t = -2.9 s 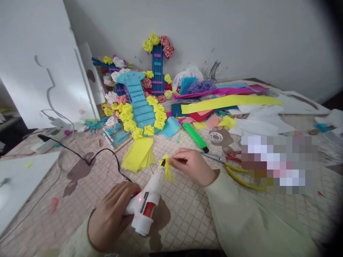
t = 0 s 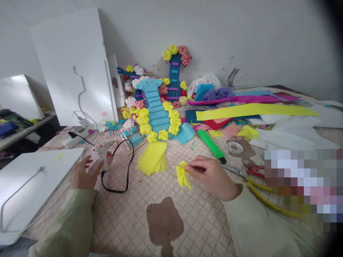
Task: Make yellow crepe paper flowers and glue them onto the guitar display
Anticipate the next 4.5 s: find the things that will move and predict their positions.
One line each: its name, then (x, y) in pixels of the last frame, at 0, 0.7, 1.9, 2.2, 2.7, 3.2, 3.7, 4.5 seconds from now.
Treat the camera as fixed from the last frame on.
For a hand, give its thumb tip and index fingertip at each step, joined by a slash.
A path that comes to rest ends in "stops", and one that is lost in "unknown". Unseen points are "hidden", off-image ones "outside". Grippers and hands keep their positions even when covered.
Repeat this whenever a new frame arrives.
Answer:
left hand: (103, 161)/(95, 158) (184, 173)/(182, 170) (181, 178)/(180, 171) (182, 178)/(180, 171) (184, 178)/(181, 171) (185, 177)/(181, 172) (179, 171)/(176, 167) (183, 180)/(184, 172)
right hand: (187, 167)/(188, 174) (187, 168)/(185, 173) (184, 175)/(185, 174) (185, 176)/(186, 175) (185, 176)/(186, 176) (185, 174)/(185, 176) (188, 172)/(186, 172) (189, 170)/(186, 170)

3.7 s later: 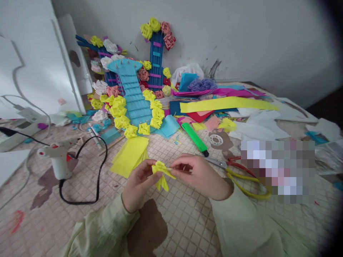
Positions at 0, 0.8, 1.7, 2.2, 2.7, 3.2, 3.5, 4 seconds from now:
yellow crepe paper flower: (160, 171) (167, 176) (164, 184) (165, 180) (165, 180) (164, 183) (166, 185) (166, 178)
left hand: (161, 172)/(158, 167) (166, 182)/(167, 173) (164, 174)/(166, 177) (167, 179)/(167, 172) (168, 182)/(169, 174) (163, 174)/(165, 175) (164, 173)/(167, 175) (168, 176)/(167, 173)
right hand: (172, 172)/(169, 172) (173, 170)/(169, 170) (169, 174)/(162, 174) (168, 171)/(165, 171) (170, 174)/(170, 175) (168, 175)/(164, 176) (169, 171)/(166, 177) (170, 170)/(166, 174)

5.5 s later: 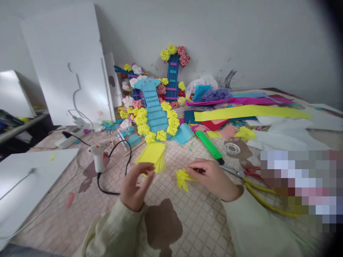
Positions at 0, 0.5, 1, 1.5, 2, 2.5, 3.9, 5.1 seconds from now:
white hot glue gun: (98, 155) (118, 172) (150, 198) (160, 202) (160, 201) (161, 201) (98, 163) (98, 163)

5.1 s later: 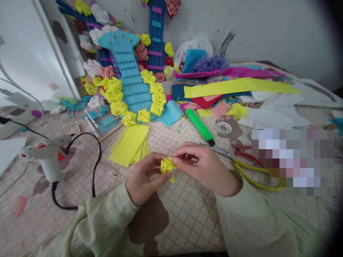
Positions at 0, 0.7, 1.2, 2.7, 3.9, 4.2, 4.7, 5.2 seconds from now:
yellow crepe paper flower: (168, 166) (167, 166) (168, 166) (160, 160) (157, 155) (168, 165) (167, 167) (170, 177)
thin wooden stick: (185, 158) (183, 159) (184, 158) (180, 158) (185, 148) (187, 158) (192, 157) (185, 164)
left hand: (171, 174)/(167, 161) (170, 176)/(168, 163) (169, 172)/(168, 162) (161, 162)/(158, 153) (155, 154)/(150, 144) (166, 172)/(168, 154) (167, 174)/(166, 164) (171, 183)/(172, 178)
right hand: (175, 160)/(171, 161) (174, 159)/(171, 165) (174, 160)/(170, 162) (179, 158)/(170, 152) (176, 154)/(173, 143) (169, 167)/(171, 162) (172, 171)/(173, 161) (171, 176)/(188, 178)

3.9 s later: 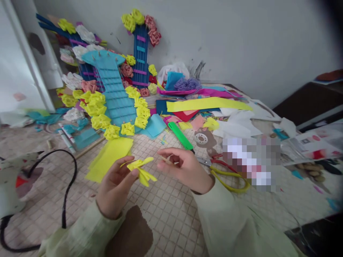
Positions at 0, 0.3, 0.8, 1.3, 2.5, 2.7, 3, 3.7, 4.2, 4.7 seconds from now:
yellow crepe paper flower: (141, 169) (151, 179) (150, 181) (152, 191) (151, 182) (148, 180) (149, 181) (148, 186) (148, 184) (149, 179)
thin wooden stick: (167, 161) (168, 170) (172, 169) (166, 176) (163, 169) (157, 172) (160, 175) (161, 175) (161, 175) (164, 175)
left hand: (138, 169)/(134, 159) (150, 186)/(151, 168) (150, 189)/(149, 179) (153, 197)/(154, 192) (153, 182)/(152, 181) (151, 180)/(152, 176) (151, 185)/(153, 176) (148, 178)/(152, 176) (146, 179)/(151, 175) (148, 180)/(150, 178)
right hand: (158, 167)/(156, 156) (151, 181)/(154, 176) (154, 185)/(155, 175) (153, 190)/(170, 190) (155, 174)/(158, 182) (157, 175)/(145, 175) (153, 177)/(147, 173) (154, 175)/(148, 180) (151, 177)/(150, 175) (153, 177)/(156, 180)

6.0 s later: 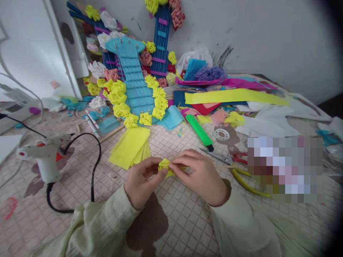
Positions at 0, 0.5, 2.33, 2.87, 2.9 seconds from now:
white hot glue gun: (47, 159) (47, 159) (121, 237) (143, 219) (143, 219)
left hand: (167, 170)/(165, 164) (165, 166)/(165, 164) (123, 234)/(130, 219) (140, 221)/(136, 224) (140, 220)/(137, 223)

